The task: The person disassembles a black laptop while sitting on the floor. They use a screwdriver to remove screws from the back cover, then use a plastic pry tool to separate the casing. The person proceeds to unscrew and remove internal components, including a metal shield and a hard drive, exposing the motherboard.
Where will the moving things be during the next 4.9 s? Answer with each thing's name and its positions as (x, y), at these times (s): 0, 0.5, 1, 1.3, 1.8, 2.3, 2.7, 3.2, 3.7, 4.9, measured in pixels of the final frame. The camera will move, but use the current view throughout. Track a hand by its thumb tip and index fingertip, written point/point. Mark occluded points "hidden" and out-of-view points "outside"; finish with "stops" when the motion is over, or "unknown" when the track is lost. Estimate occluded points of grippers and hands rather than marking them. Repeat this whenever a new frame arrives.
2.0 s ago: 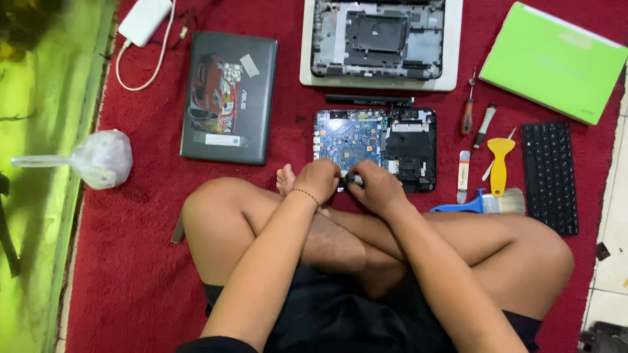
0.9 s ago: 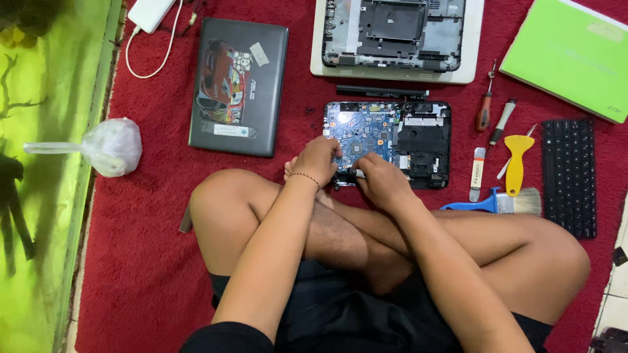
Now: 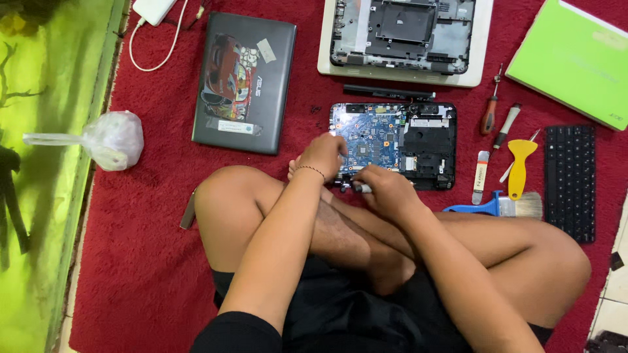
black and silver screwdriver: (359, 185) (451, 164) (455, 158) (449, 153) (437, 162) (452, 171) (449, 170) (449, 170) (441, 170) (439, 169)
left hand: (340, 159)/(344, 155) (329, 144)/(331, 130) (341, 140)/(337, 122) (343, 144)/(333, 124) (381, 159)/(384, 140) (388, 192)/(402, 171) stops
right hand: (363, 188)/(359, 182) (457, 153)/(448, 150) (469, 153)/(482, 146) (458, 158)/(473, 151) (442, 162)/(452, 158) (458, 171)/(465, 167) (455, 170)/(463, 167) (456, 170)/(462, 167) (441, 172)/(453, 174) (445, 174)/(445, 148)

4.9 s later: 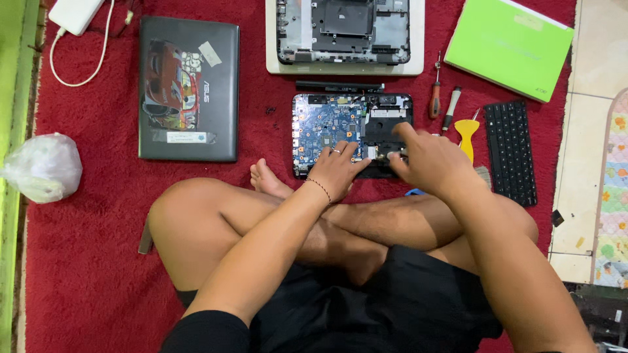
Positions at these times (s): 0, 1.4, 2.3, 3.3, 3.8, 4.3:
black and silver screwdriver: (394, 155) (404, 155) (377, 151) (397, 128) (341, 165) (327, 167)
left hand: (349, 181)/(366, 162) (366, 161)/(366, 154) (267, 124)/(270, 128) (302, 127)/(297, 112) (294, 158)/(287, 154) (293, 158)/(290, 157)
right hand: (401, 159)/(397, 134) (421, 161)/(424, 152) (376, 162)/(378, 146) (386, 143)/(397, 129) (354, 178)/(349, 163) (331, 172)/(331, 164)

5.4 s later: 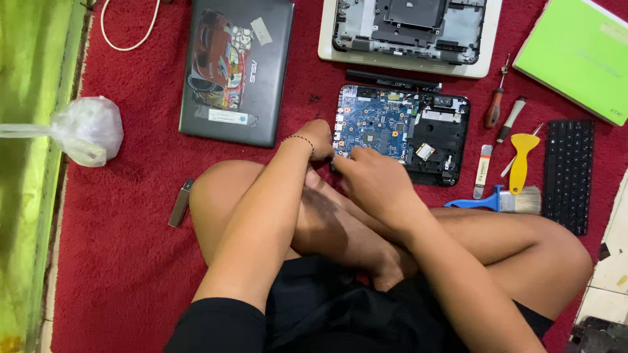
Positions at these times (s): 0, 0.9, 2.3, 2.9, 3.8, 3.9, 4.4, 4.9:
black and silver screwdriver: (336, 168) hidden (348, 154) (360, 148) (360, 150) (360, 150) (358, 151) (350, 159)
left hand: (331, 155)/(329, 152) (335, 154)/(330, 138) (331, 164)/(338, 155) stops
right hand: (345, 170)/(343, 168) (341, 163)/(336, 158) (355, 160)/(350, 143) (360, 149)/(364, 146) (360, 153)/(361, 149) (359, 153)/(360, 148) (357, 154)/(360, 152) (359, 160)/(356, 153)

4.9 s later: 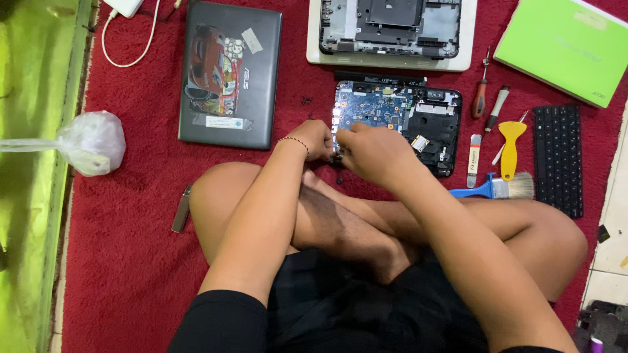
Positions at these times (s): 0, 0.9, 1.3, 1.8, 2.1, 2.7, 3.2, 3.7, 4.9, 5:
black and silver screwdriver: (341, 151) (426, 134) (433, 126) (429, 126) (426, 125) (433, 124) stops
right hand: (349, 152)/(345, 146) (434, 137)/(433, 130) (445, 129)/(446, 125) (442, 128)/(441, 124) stops

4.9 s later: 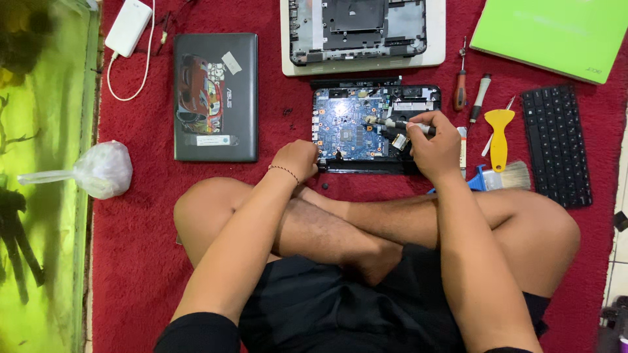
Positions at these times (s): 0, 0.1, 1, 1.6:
black and silver screwdriver: (402, 126) (402, 126) (419, 99) (368, 193)
left hand: (313, 166)/(314, 162) (313, 166)/(313, 163) (289, 147)/(287, 151) (288, 146)/(285, 148)
right hand: (413, 126)/(412, 124) (412, 126)/(412, 123) (437, 123)/(443, 114) (376, 196)/(375, 191)

